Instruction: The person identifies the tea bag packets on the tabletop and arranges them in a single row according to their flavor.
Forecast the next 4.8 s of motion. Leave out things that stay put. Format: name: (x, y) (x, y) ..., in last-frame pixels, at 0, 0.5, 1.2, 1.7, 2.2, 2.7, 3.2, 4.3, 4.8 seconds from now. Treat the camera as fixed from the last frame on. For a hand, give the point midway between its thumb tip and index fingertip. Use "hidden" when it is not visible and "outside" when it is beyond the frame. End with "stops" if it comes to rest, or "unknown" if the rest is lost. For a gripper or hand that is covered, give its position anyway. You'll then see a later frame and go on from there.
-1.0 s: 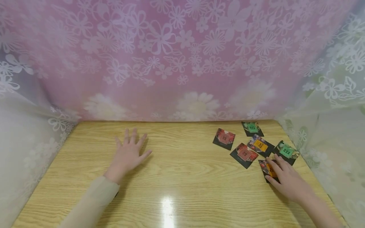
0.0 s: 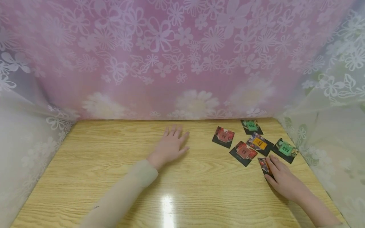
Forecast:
red tea bag packet: (224, 137) (224, 137) (224, 137) (224, 137) (221, 138) (216, 141) (207, 145) (169, 145) (149, 144)
left hand: (193, 139) (212, 140) (229, 143) (232, 141) (228, 143) (222, 146) (213, 149) (175, 149) (156, 147)

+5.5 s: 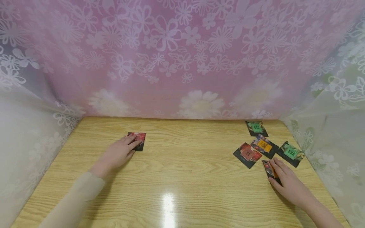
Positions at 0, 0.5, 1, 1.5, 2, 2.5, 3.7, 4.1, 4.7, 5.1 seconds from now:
left hand: (142, 146) (137, 146) (136, 145) (142, 143) (160, 142) (187, 142) (238, 154) (247, 158) (252, 161) (249, 161)

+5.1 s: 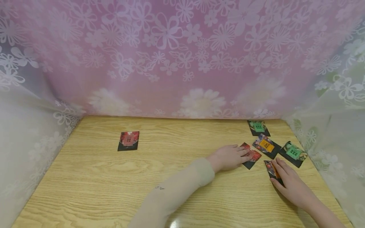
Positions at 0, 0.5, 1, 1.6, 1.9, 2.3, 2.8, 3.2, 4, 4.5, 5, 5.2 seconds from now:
red tea bag packet: (248, 156) (240, 155) (230, 155) (213, 150) (206, 147) (195, 146) (184, 145) (174, 144) (160, 143) (160, 142) (157, 142) (157, 142)
left hand: (251, 161) (243, 157) (234, 157) (216, 152) (210, 151) (200, 151) (189, 150) (179, 150) (165, 148) (166, 147) (164, 146) (163, 146)

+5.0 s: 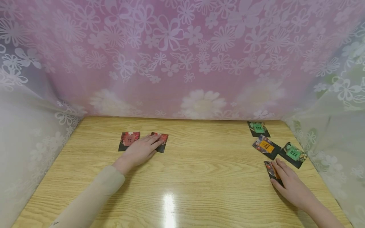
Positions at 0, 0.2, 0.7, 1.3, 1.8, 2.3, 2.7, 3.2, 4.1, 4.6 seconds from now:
orange tea bag packet: (277, 173) (277, 173) (277, 173) (273, 173) (263, 175) (243, 169) (229, 159) (217, 151) (192, 142) (187, 141)
right hand: (273, 169) (273, 169) (273, 169) (270, 169) (259, 172) (240, 167) (227, 156) (214, 150) (190, 141) (188, 138)

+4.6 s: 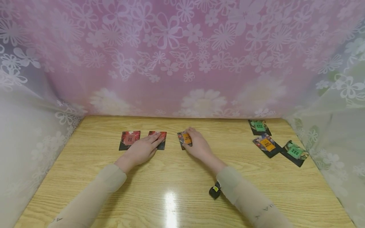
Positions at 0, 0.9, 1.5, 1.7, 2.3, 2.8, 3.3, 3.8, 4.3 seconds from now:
orange tea bag packet: (188, 140) (184, 141) (182, 141) stops
right hand: (188, 137) (186, 140) (184, 141) (183, 141) (183, 140) (201, 135) (229, 132) (256, 139) (272, 146)

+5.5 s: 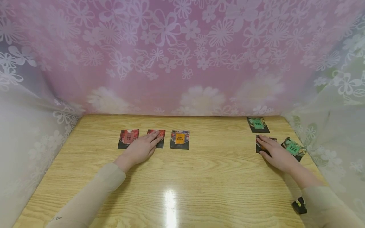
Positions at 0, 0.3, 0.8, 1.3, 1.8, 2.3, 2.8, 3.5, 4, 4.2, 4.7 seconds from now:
orange tea bag packet: (267, 145) (263, 144) (254, 144) (243, 143) (230, 142) (217, 141) (210, 140) (205, 140) stops
right hand: (260, 145) (257, 145) (248, 144) (239, 144) (226, 143) (214, 142) (206, 141) (201, 141) stops

